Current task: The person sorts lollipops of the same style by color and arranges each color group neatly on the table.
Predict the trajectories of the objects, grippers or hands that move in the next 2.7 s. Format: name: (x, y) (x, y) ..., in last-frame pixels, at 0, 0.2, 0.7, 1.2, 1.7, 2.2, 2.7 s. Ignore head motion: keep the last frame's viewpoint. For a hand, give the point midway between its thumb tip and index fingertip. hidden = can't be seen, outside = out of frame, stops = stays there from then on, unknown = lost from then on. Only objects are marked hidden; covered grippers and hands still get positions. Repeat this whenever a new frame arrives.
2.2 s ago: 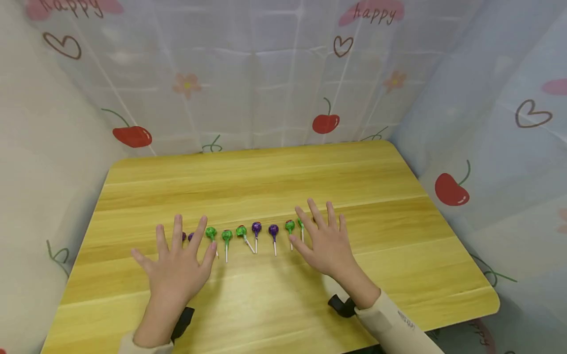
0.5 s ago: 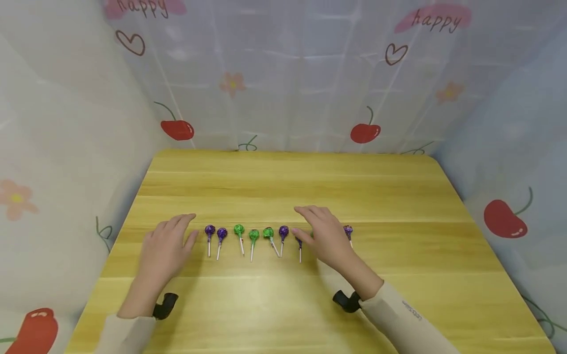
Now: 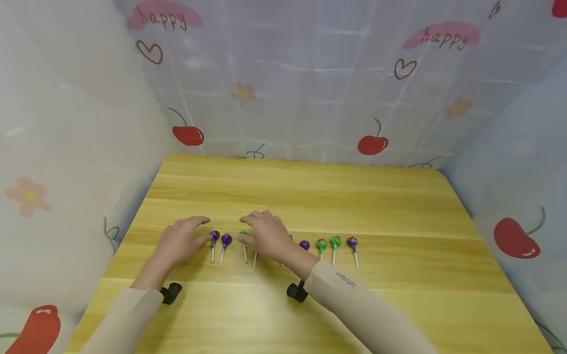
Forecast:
purple lollipop: (214, 240) (214, 240) (215, 240) (214, 239) (214, 238) (207, 223) (208, 209)
left hand: (213, 228) (216, 229) (218, 233) (218, 236) (218, 235) (212, 218) (213, 206)
right hand: (242, 230) (234, 231) (226, 236) stops

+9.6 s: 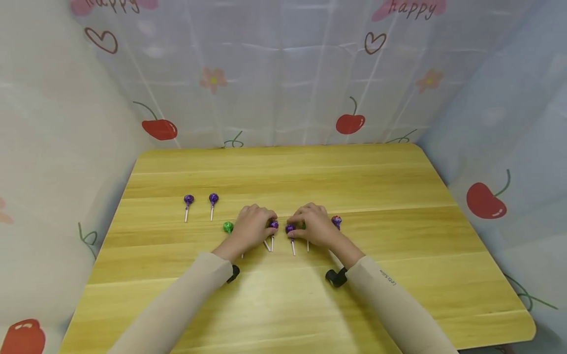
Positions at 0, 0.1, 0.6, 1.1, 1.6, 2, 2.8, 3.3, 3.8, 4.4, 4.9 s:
purple lollipop: hidden (274, 228) (274, 228) (271, 223) (245, 197) (237, 198) stops
purple lollipop: hidden (291, 232) (291, 233) (290, 233) (290, 232) (291, 232) (291, 232) (286, 213) (267, 196) stops

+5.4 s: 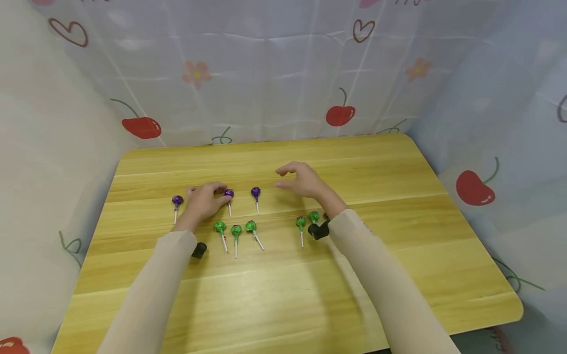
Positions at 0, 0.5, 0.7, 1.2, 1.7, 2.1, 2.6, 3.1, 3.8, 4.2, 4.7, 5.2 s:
purple lollipop: (330, 217) (330, 217) (330, 217) (331, 217) (332, 217) (331, 216) (325, 196) (290, 187) (283, 190) stops
left hand: (232, 191) (231, 190) (230, 189) (229, 205) (226, 224) stops
right hand: (279, 179) (330, 201) (331, 208) (331, 212) (331, 214) (330, 215) (323, 193) (290, 185) (282, 187) (281, 186) (281, 179) (240, 217)

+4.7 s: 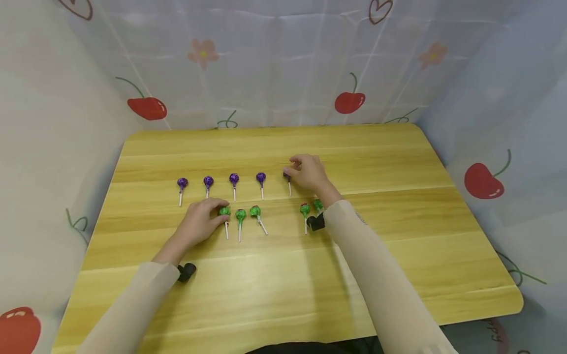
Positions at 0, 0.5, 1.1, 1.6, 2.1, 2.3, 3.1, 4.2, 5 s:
green lollipop: (225, 215) (225, 215) (224, 215) (223, 216) (184, 232) (173, 239) stops
green lollipop: (240, 218) (240, 218) (240, 216) (239, 216) (239, 216) (239, 216) (240, 215) (200, 237) (202, 238)
left hand: (232, 210) (231, 210) (231, 210) (229, 212) (191, 227) (180, 233) stops
right hand: (288, 166) (245, 203) (238, 214) (238, 214) (238, 214) (238, 214) (238, 214) (198, 235) (198, 236)

